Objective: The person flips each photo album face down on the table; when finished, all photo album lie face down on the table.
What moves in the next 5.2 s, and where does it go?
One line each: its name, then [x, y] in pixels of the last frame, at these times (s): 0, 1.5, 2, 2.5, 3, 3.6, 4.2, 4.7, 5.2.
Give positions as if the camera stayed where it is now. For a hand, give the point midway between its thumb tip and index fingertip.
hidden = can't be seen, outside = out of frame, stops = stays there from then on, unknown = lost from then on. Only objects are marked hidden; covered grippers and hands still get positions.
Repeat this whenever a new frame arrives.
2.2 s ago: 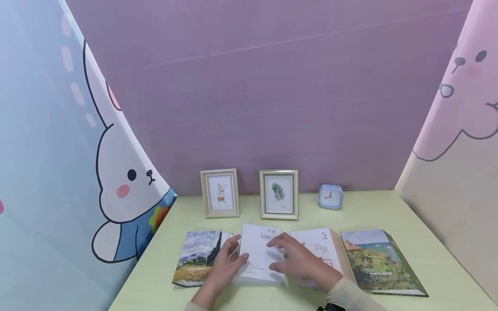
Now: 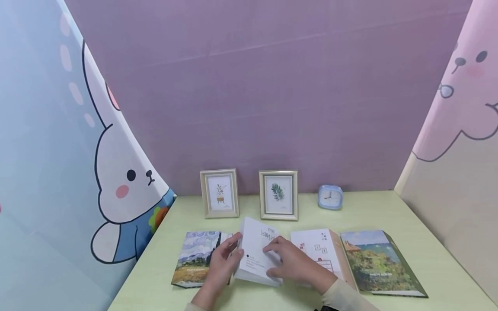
left hand: [240, 243] [236, 238] [235, 238] [241, 241] [254, 251] [257, 256] [255, 257] stops
right hand: [263, 263] [258, 251] [258, 249] [259, 245] [271, 240] [278, 245] [279, 247] [279, 248] [278, 251]

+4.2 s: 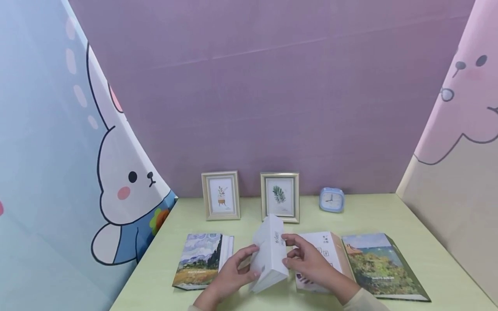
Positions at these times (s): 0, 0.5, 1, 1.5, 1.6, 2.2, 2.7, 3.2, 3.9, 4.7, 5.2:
left hand: [257, 259] [255, 261] [254, 260] [253, 260] [253, 261] [253, 264] [253, 265] [253, 265] [225, 251] [184, 252] [180, 253]
right hand: [281, 249] [280, 251] [280, 254] [280, 259] [280, 259] [280, 263] [281, 263] [281, 262] [265, 250] [226, 262] [214, 269]

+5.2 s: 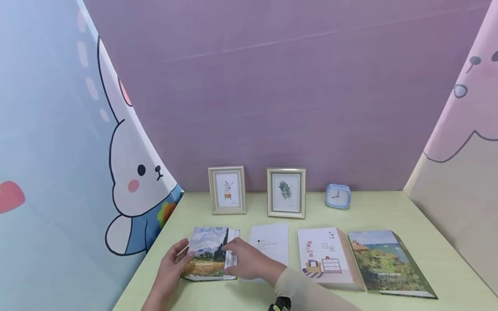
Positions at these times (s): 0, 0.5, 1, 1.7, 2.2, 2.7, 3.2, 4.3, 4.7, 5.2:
left hand: [188, 245] [187, 247] [188, 250] [187, 243] [186, 241] [185, 240] [189, 240] [205, 242] [208, 243] [211, 248]
right hand: [221, 261] [218, 262] [218, 264] [217, 263] [216, 262] [210, 260] [209, 257] [217, 238] [220, 238] [224, 240]

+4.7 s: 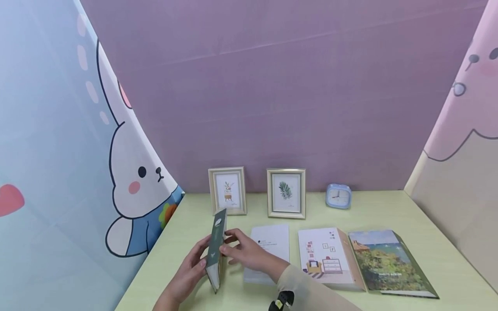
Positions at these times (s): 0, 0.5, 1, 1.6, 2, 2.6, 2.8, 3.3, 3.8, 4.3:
left hand: [208, 244] [211, 249] [211, 253] [211, 257] [211, 258] [211, 261] [210, 262] stops
right hand: [220, 239] [224, 241] [228, 236] [229, 242] [230, 245] [230, 252] [230, 253] [228, 256] [227, 262] [227, 263]

